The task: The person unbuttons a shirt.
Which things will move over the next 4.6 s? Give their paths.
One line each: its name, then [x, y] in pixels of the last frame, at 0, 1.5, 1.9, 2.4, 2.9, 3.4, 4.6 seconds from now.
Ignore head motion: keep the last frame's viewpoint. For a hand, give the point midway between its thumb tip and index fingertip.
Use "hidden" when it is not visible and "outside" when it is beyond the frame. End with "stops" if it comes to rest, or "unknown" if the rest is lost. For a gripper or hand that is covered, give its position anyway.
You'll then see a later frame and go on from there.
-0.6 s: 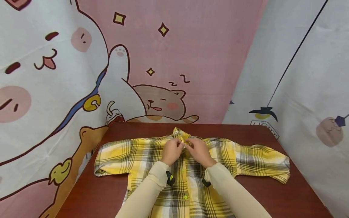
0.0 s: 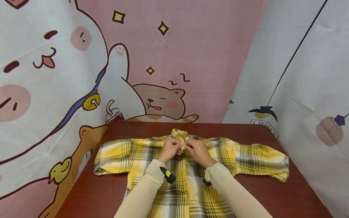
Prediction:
left hand: [187, 145] [164, 153] [182, 158] [187, 148] stops
right hand: [187, 148] [203, 155] [188, 152] [188, 148] [191, 151] [188, 152] [188, 151]

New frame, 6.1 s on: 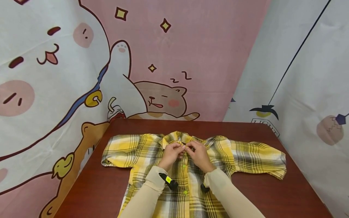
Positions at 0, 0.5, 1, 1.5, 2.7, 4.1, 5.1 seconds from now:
left hand: [189, 147] [190, 146] [188, 148] [187, 149] [188, 148] [188, 147] [172, 144]
right hand: [188, 148] [189, 146] [190, 146] [191, 146] [188, 150] [189, 148] [202, 145]

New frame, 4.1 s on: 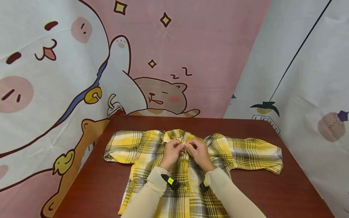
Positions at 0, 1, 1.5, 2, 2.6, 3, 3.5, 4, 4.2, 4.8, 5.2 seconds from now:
left hand: [189, 144] [172, 141] [169, 147] [189, 159] [191, 154] [189, 152] [188, 150] stops
right hand: [189, 145] [202, 142] [206, 146] [188, 144] [188, 156] [189, 156] [189, 153] stops

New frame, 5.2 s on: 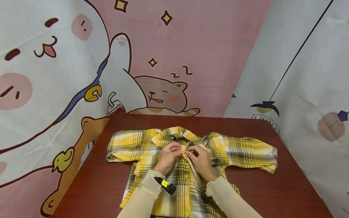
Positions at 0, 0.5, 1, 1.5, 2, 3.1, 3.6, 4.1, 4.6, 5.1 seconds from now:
left hand: [187, 148] [188, 147] [187, 147] [177, 144] [162, 143] [186, 156] [188, 153] [187, 150] [186, 149] [183, 151]
right hand: [190, 151] [190, 150] [190, 149] [200, 146] [211, 147] [183, 154] [187, 158] [187, 155] [187, 153] [189, 152]

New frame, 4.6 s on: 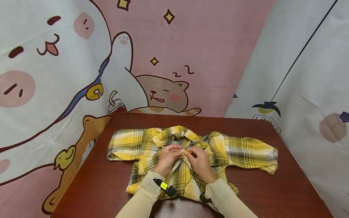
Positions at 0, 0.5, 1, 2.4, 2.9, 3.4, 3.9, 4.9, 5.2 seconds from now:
left hand: [187, 149] [184, 150] [174, 146] [190, 162] [189, 154] [189, 154] [188, 153] [178, 153] [179, 162]
right hand: [188, 153] [190, 151] [199, 148] [196, 147] [187, 158] [188, 158] [187, 156] [196, 155] [202, 161]

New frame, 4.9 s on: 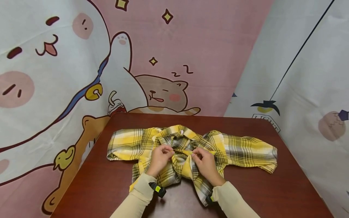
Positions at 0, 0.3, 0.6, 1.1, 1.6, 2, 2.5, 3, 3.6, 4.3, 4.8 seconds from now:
yellow plaid shirt: [184, 157] [184, 157] [184, 157] [184, 157] [183, 147] [182, 138] [183, 139] [183, 140] [183, 143] stops
left hand: [178, 152] [178, 161] [174, 174] [173, 189] [174, 172] [174, 161] [144, 157] [149, 160] [135, 149] [139, 148] [143, 153]
right hand: [195, 155] [201, 160] [207, 170] [202, 180] [202, 164] [202, 155] [226, 157] [211, 164] [235, 151] [238, 159] [233, 158]

